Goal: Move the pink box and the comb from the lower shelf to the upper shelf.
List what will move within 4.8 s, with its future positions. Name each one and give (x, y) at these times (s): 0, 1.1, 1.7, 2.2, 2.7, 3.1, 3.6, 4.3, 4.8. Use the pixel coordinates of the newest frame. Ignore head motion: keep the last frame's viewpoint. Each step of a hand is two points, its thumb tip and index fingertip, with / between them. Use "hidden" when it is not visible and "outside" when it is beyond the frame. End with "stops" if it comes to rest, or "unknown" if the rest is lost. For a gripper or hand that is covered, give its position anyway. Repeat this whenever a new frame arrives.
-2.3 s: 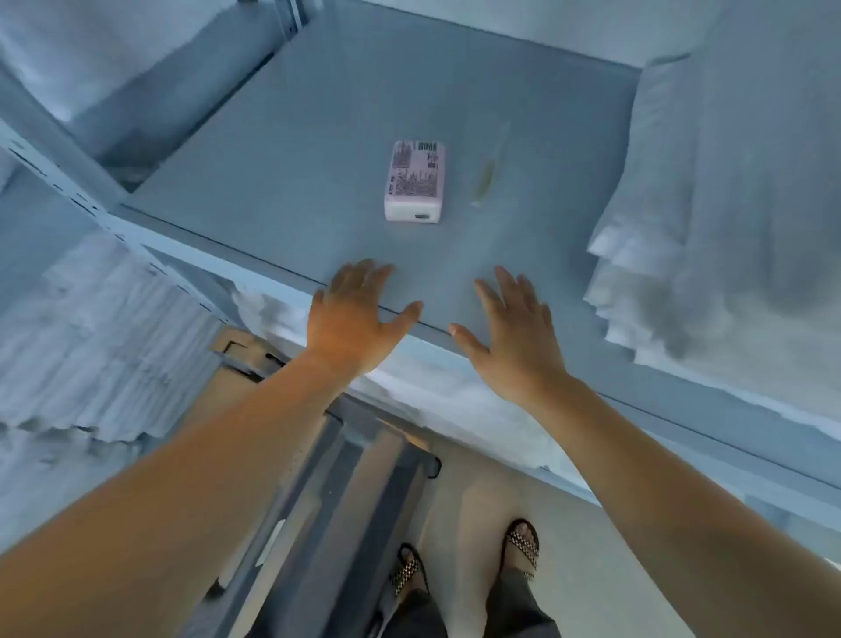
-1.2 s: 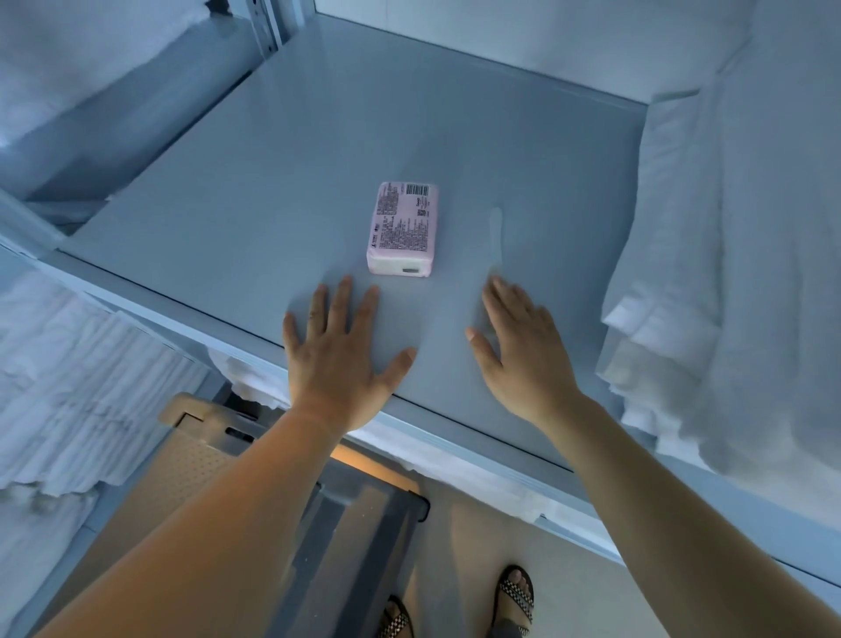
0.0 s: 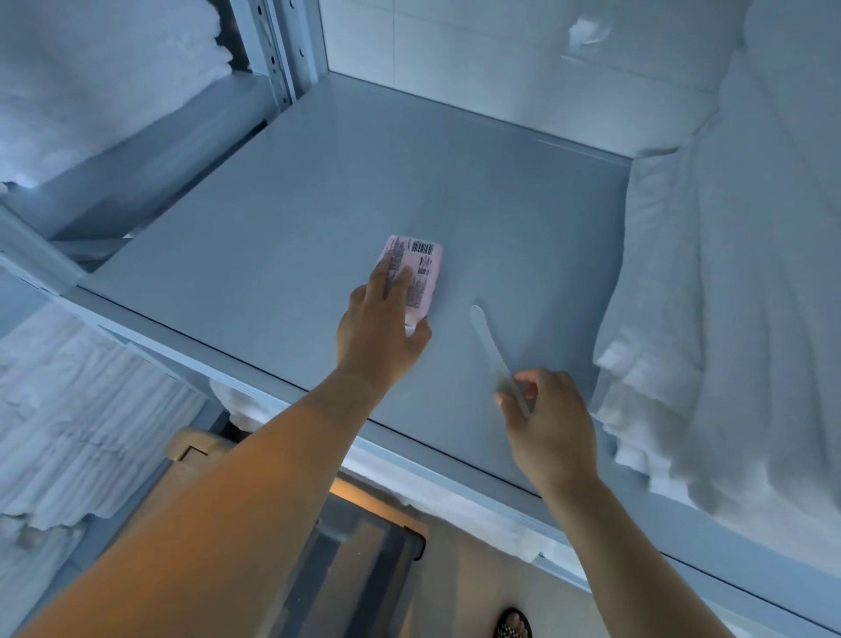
pink tissue pack: (409, 279) outside hidden hidden hidden hidden hidden hidden hidden
white plastic comb: (501, 363) outside hidden hidden hidden hidden hidden hidden hidden
left hand: (422, 318)/(405, 264) outside unknown
right hand: (505, 386)/(512, 382) outside unknown

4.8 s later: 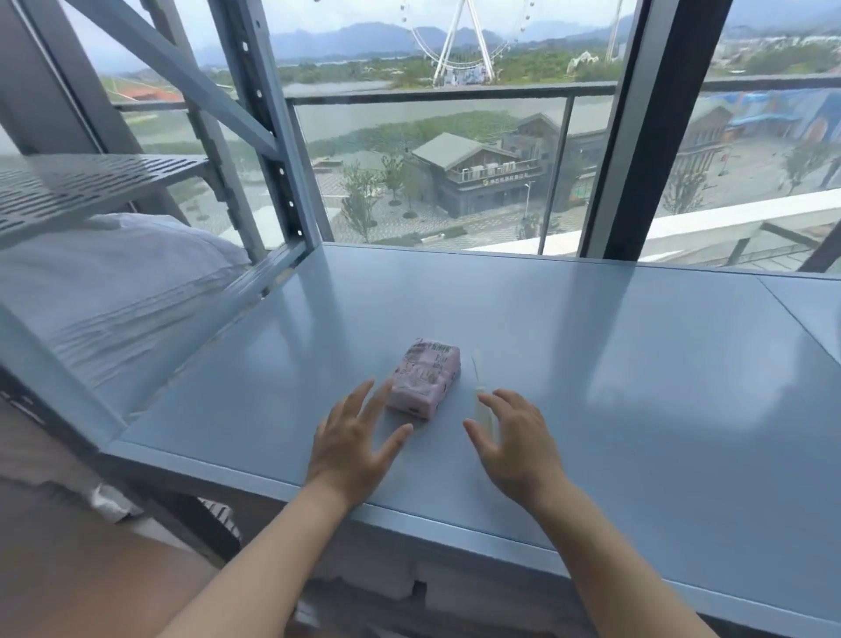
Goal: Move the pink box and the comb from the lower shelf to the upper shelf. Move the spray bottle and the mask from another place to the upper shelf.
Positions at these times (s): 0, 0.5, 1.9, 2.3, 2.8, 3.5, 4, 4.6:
left hand: (406, 427)/(389, 378) (195, 517)/(187, 440) outside outside outside outside outside outside
right hand: (465, 418)/(479, 389) (257, 485)/(278, 407) outside outside outside outside outside outside

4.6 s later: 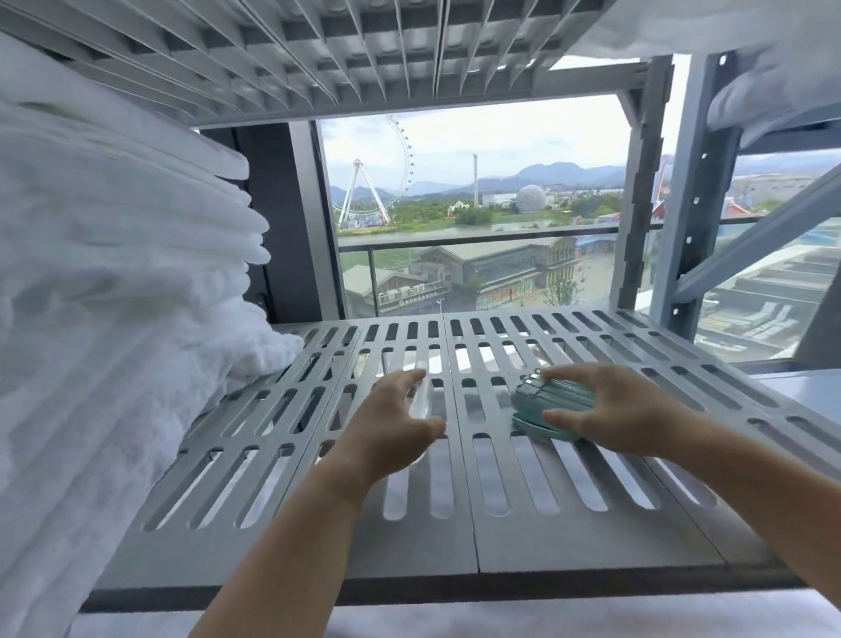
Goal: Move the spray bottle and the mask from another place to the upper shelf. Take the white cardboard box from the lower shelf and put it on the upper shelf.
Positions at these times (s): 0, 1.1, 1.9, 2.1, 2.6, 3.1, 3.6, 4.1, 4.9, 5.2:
clear spray bottle: (418, 410) outside outside outside outside outside outside outside hidden hidden
mint green ribbed pack (mask): (555, 406) hidden hidden hidden outside outside outside outside hidden hidden
left hand: (439, 420)/(427, 360) outside unknown

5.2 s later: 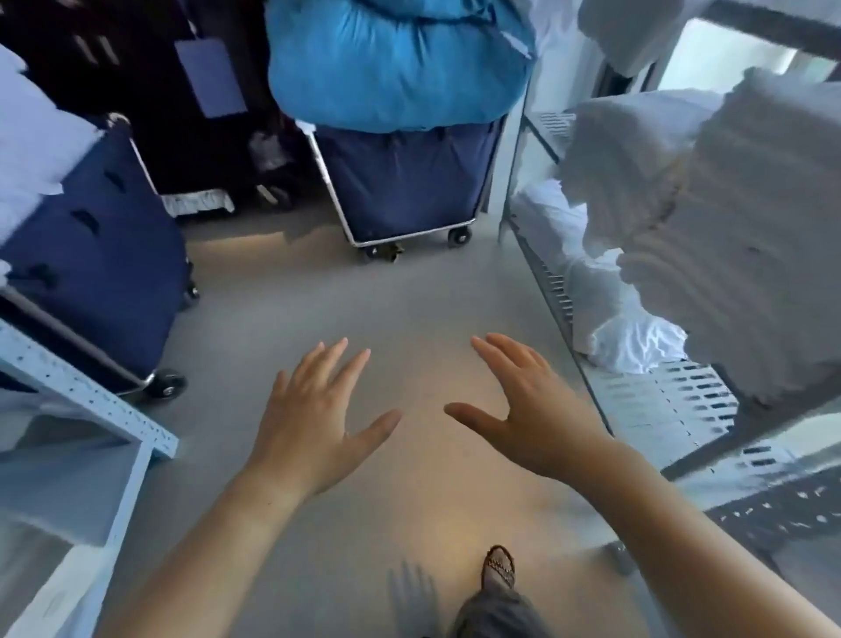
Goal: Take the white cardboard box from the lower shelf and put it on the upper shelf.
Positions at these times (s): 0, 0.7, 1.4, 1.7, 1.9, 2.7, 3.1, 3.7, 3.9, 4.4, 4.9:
white cardboard box: hidden (3, 572) (3, 572) (3, 572) (3, 572) (3, 572) (9, 578) (33, 558) stops
left hand: (396, 409)/(366, 343) (116, 314)/(70, 317) outside outside outside outside (45, 585)/(11, 599) (59, 581)/(40, 591) (58, 590)/(35, 599) (48, 586)/(36, 591) outside
right hand: (441, 402)/(467, 326) (138, 284)/(133, 245) outside outside outside (20, 559)/outside (62, 570)/(41, 572) (89, 540)/(81, 539) (88, 550)/(80, 550) (70, 539)/(69, 537) outside

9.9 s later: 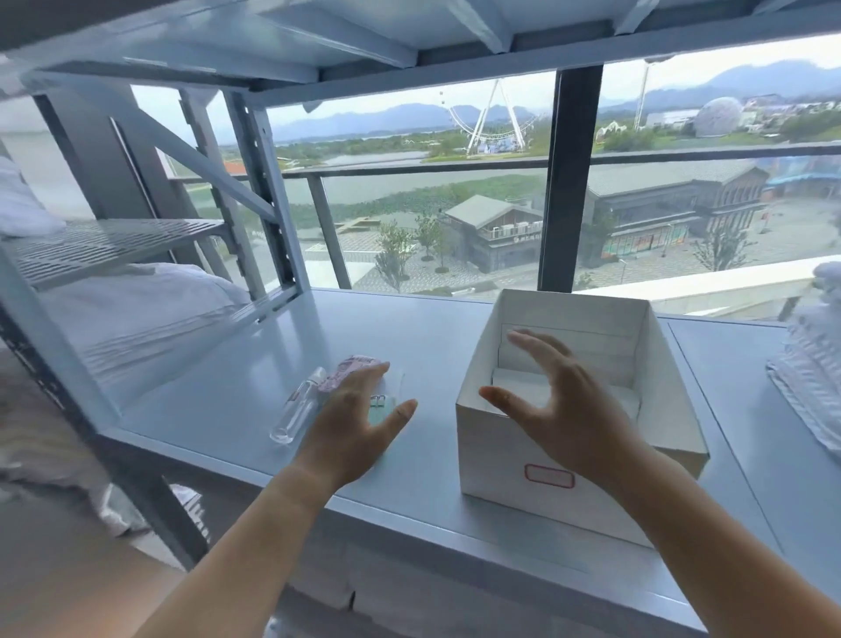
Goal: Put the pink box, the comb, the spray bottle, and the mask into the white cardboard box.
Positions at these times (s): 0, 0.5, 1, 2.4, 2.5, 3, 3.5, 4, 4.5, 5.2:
clear spray bottle: (297, 408) (297, 408) (296, 403) (465, 290) (472, 290) (475, 291) (541, 300) (562, 366) (557, 397) hidden
mint green ribbed pack (mask): (378, 412) (378, 412) (364, 418) (565, 339) (566, 341) (554, 365) (575, 372) stops
left hand: (418, 399)/(393, 362) (312, 384)/(308, 352) (303, 402)/(305, 373) (477, 302)/(474, 260) (483, 303)/(479, 262) (486, 308)/(478, 265) (549, 321)/(554, 274) (558, 386)/(580, 339) (568, 376)/(578, 333) (373, 338)/(379, 310)
right hand: (481, 388)/(504, 324) (330, 386)/(358, 351) (327, 422)/(364, 394) (552, 331)/(579, 316) (555, 336)/(577, 318) (546, 375)/(562, 353) (631, 345)/(665, 309) (665, 378)/(657, 348) (654, 364)/(657, 337) (416, 301)/(440, 274)

